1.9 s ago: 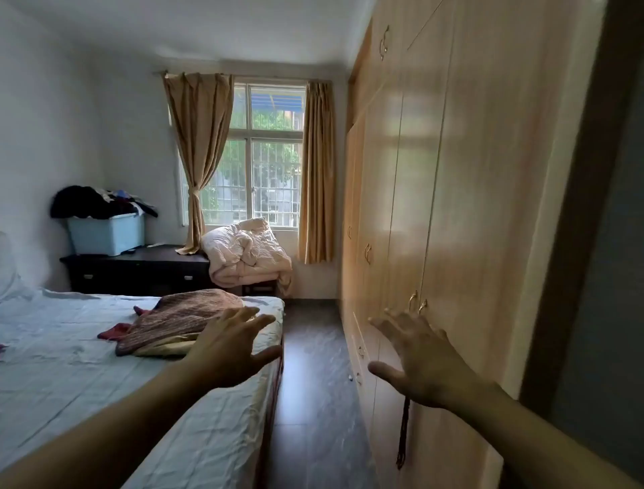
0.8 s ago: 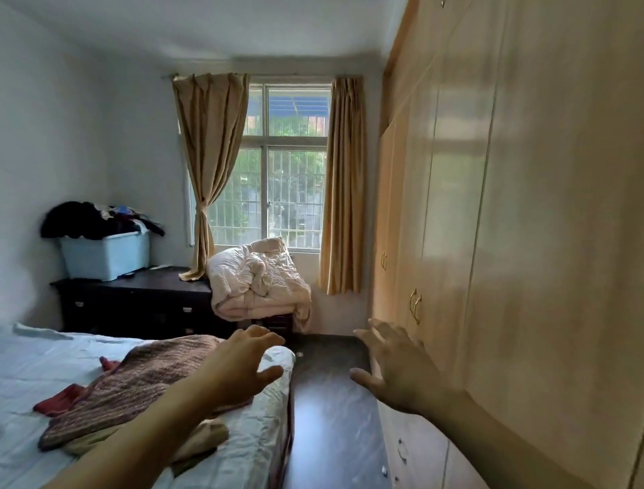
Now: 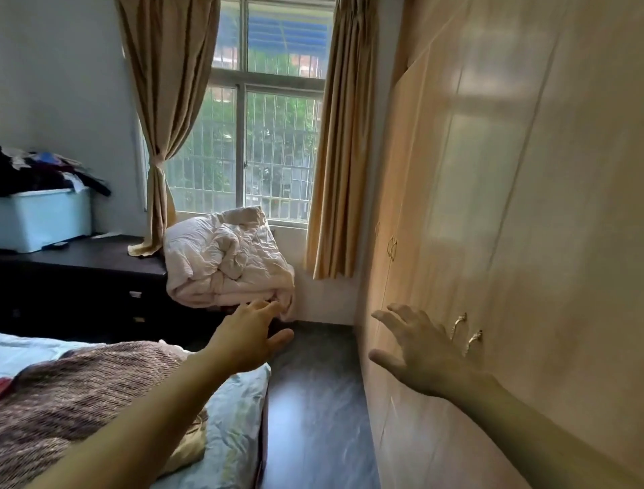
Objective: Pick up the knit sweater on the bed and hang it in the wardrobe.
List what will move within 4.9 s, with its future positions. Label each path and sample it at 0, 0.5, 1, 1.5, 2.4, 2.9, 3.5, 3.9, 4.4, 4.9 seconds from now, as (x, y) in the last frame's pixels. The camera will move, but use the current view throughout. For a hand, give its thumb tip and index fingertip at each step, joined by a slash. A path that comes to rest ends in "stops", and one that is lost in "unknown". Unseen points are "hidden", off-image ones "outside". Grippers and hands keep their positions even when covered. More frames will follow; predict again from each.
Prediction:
left hand: (293, 332)/(287, 306) (304, 287)/(301, 275) (300, 254)/(295, 248) (293, 241)/(291, 238) (229, 233)/(219, 231) (184, 245)/(172, 246) (145, 248)/(133, 252) (109, 271)/(94, 278) (78, 304)/(68, 319) (120, 316)/(129, 332)
right hand: (368, 350)/(372, 308) (338, 290)/(340, 270) (328, 254)/(329, 243) (316, 242)/(317, 233) (246, 229)/(237, 222) (195, 235)/(182, 230) (143, 240)/(124, 237) (113, 260)/(91, 259) (63, 289)/(36, 295) (88, 315)/(77, 326)

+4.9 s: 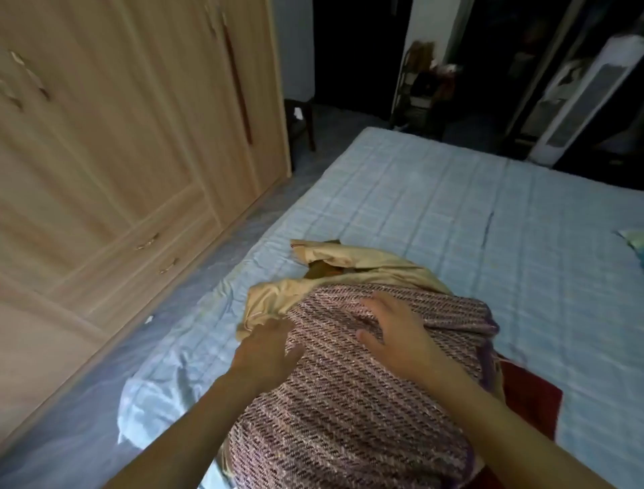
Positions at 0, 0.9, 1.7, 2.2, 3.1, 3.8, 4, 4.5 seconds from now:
purple knit sweater on a hanger: (347, 398) (301, 365) (299, 362) (302, 352) hidden hidden hidden hidden
left hand: (308, 343)/(296, 321) (250, 366)/(241, 357) (248, 362)/(247, 354) (242, 319)/(239, 306) unknown
right hand: (357, 328)/(361, 296) (292, 312)/(287, 301) (297, 311)/(297, 303) (322, 270)/(321, 259) (19, 357)/(11, 317) unknown

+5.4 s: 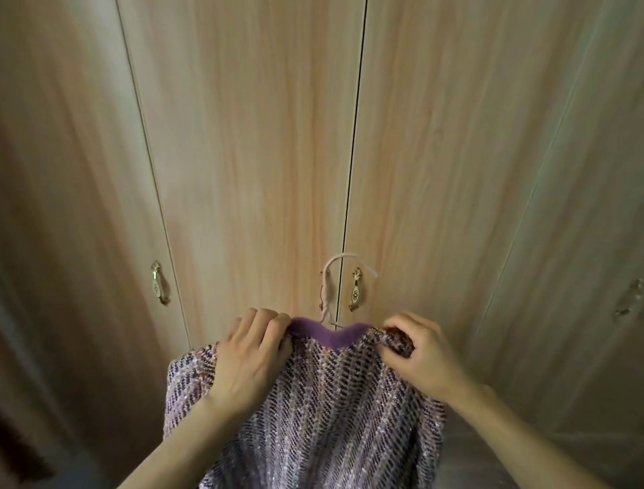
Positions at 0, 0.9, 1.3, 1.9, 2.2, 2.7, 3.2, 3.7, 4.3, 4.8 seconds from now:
purple knit sweater on a hanger: (312, 418) (315, 341) (306, 362) (352, 442) (435, 479) outside (493, 482) (497, 458) (494, 448) (406, 347)
right-hinged wooden wardrobe door: (443, 202) (432, 208) (436, 221) (517, 257) (600, 240) outside outside outside stops
left-hinged wooden wardrobe door: (252, 192) (252, 192) (252, 192) (252, 192) (252, 192) (252, 192) (252, 192) (252, 192) (252, 192) (263, 150)
left hand: (285, 332)/(283, 318) (283, 306)/(282, 297) (281, 313)/(280, 304) (351, 358)/(349, 347) (421, 382)/(420, 368) (481, 388)/(464, 378) (482, 386)/(475, 372) (476, 341)/(457, 331) (456, 321)/(450, 305) (387, 247)/(379, 245)
right hand: (376, 349)/(381, 340) (343, 292)/(343, 265) (348, 309)/(340, 273) (452, 403)/(446, 379) (563, 456)/(567, 403) (642, 452)/outside outside (594, 428)/(599, 413) (570, 357)/(573, 360) (467, 286)/(472, 286)

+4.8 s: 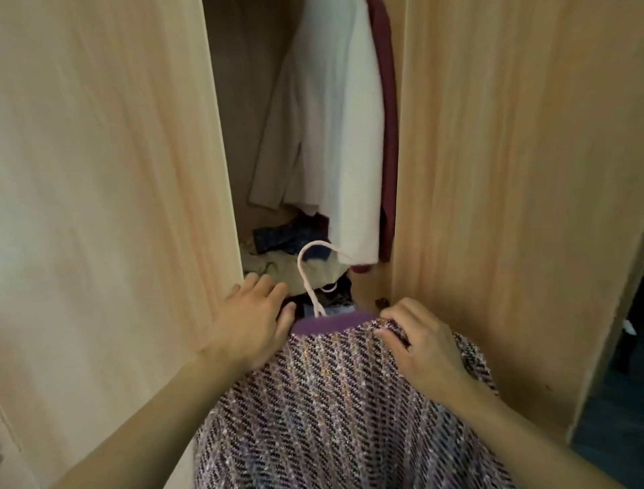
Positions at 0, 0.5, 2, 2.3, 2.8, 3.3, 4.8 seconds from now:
purple knit sweater on a hanger: (337, 413) (304, 364) outside outside outside outside (38, 101)
left-hinged wooden wardrobe door: (116, 222) (115, 209) outside outside outside stops
left hand: (292, 304)/(284, 302) (250, 279)/(250, 257) outside unknown
right hand: (378, 325)/(383, 322) (344, 305)/(350, 303) (212, 442)/(215, 418) outside/(122, 475) outside/(98, 483) (202, 414)/(218, 399) (109, 28)/(111, 20)

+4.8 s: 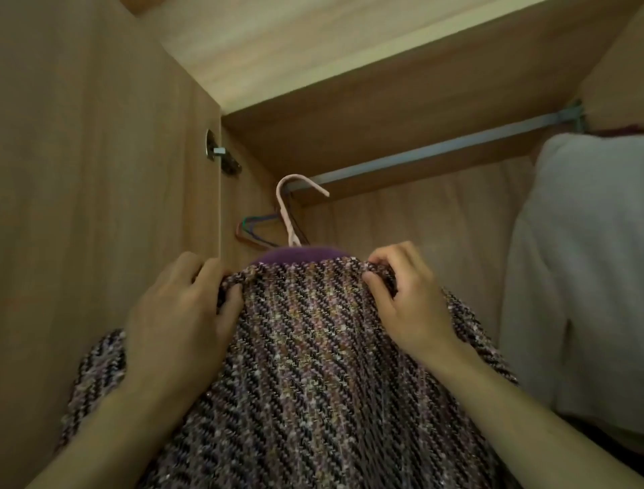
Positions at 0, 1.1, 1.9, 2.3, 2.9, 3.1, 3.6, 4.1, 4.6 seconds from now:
purple knit sweater on a hanger: (307, 378) (329, 270) (317, 298) (296, 345) stops
left hand: (234, 287)/(223, 286) (292, 193)/(297, 186) (301, 246)/(289, 224) (297, 296)/(295, 262) (290, 387)/(292, 343) (300, 389)/(295, 351) (353, 389)/(342, 361) (468, 464)/(447, 417) outside
right hand: (368, 271)/(370, 264) (338, 207)/(339, 205) (300, 261)/(308, 242) (296, 298)/(304, 279) (314, 385)/(318, 342) (323, 387)/(326, 344) (374, 388)/(376, 353) outside/(539, 438) unknown

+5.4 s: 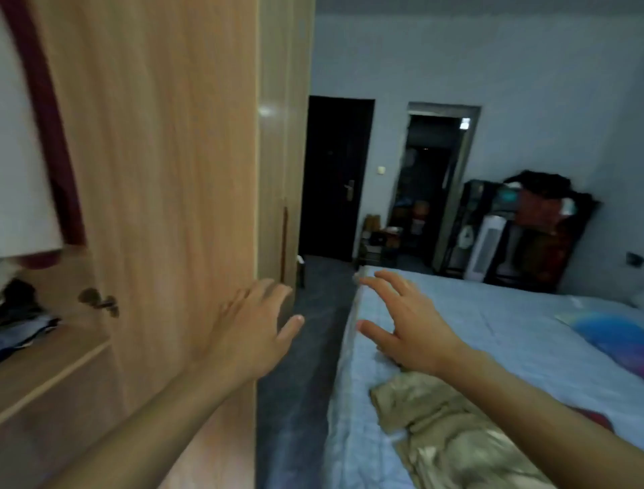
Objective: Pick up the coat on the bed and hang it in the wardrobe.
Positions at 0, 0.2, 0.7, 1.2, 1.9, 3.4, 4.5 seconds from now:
khaki coat on a hanger: (458, 439) (458, 439) (458, 439) (458, 439) (458, 439) (490, 451) (552, 316)
left hand: (302, 315)/(290, 293) (380, 340)/(359, 322) (561, 385)/(537, 367) outside/(623, 361) (580, 339)/(571, 332) (536, 390)/(540, 393) (553, 246)/(554, 244)
right hand: (357, 320)/(362, 278) (460, 363)/(464, 320) outside outside outside (579, 416)/(577, 412) (613, 273)/(618, 267)

